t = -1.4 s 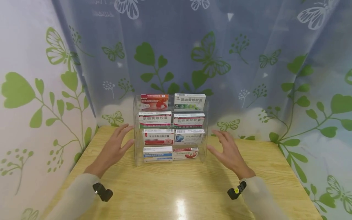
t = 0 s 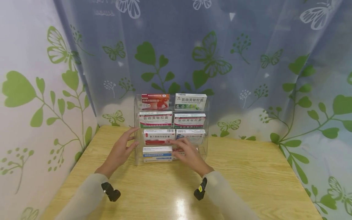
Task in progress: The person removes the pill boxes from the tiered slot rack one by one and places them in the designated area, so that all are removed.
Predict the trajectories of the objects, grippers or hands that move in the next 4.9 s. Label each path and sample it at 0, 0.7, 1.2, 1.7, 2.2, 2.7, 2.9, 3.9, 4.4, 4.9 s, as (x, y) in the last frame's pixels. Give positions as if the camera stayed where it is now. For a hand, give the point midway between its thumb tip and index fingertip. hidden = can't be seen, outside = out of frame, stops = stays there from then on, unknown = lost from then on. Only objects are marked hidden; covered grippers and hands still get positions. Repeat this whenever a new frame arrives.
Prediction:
white and blue pill box: (157, 153) (156, 153) (155, 154) (157, 146) (181, 134) (219, 133) (229, 137) (228, 158) stops
right hand: (170, 146) (168, 150) (165, 150) (169, 142) (193, 130) (229, 125) (238, 130) (234, 149) (233, 150) (218, 139)

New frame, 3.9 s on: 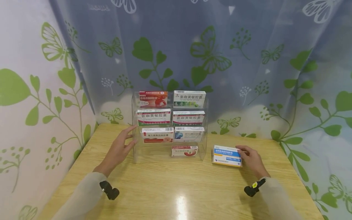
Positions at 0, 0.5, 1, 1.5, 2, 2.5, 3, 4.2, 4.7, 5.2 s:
white pill box with red swirl: (184, 152) (184, 152) (184, 152) (184, 152) (183, 151) (180, 152) (179, 152) (214, 135) (247, 140) (259, 156)
right hand: (234, 146) (232, 148) (218, 137) (196, 141) (183, 148) (182, 147) (184, 148) (223, 129) (255, 135) (265, 148)

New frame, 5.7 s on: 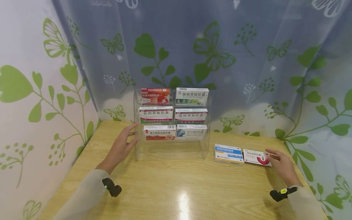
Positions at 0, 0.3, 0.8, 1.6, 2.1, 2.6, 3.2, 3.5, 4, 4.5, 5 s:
white pill box with blue head picture: (191, 132) (191, 132) (191, 132) (191, 132) (191, 132) (185, 132) (188, 126) (197, 122) (230, 140) (238, 167) (234, 172)
right hand: (262, 151) (260, 156) (259, 155) (222, 124) (198, 128) (192, 129) (197, 121) (208, 117) (240, 134) (245, 156) (241, 162)

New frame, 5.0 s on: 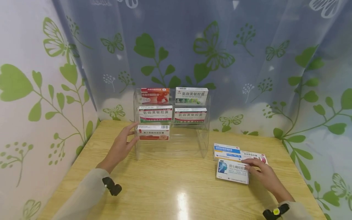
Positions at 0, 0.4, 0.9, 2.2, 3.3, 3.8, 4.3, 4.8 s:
white pill box with red band: (153, 133) (153, 133) (153, 133) (153, 133) (155, 131) (170, 121) (209, 121) (249, 138)
right hand: (239, 161) (238, 167) (237, 167) (191, 126) (167, 125) (184, 115) (221, 116) (260, 132)

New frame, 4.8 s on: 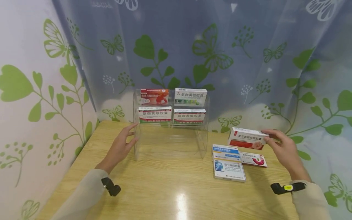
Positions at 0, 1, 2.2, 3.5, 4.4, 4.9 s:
white pill box with red band: (247, 139) (266, 173) (261, 174) (254, 173) stops
right hand: (259, 133) (272, 162) (266, 161) (207, 112) (194, 112) (196, 107)

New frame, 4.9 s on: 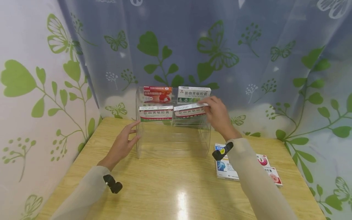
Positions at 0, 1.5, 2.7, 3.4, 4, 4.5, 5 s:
white pill box with magenta and green stripes: (190, 111) (238, 178) (236, 191) (229, 192) stops
right hand: (200, 105) (245, 166) (243, 185) (244, 157) (205, 116) (178, 109) (169, 111)

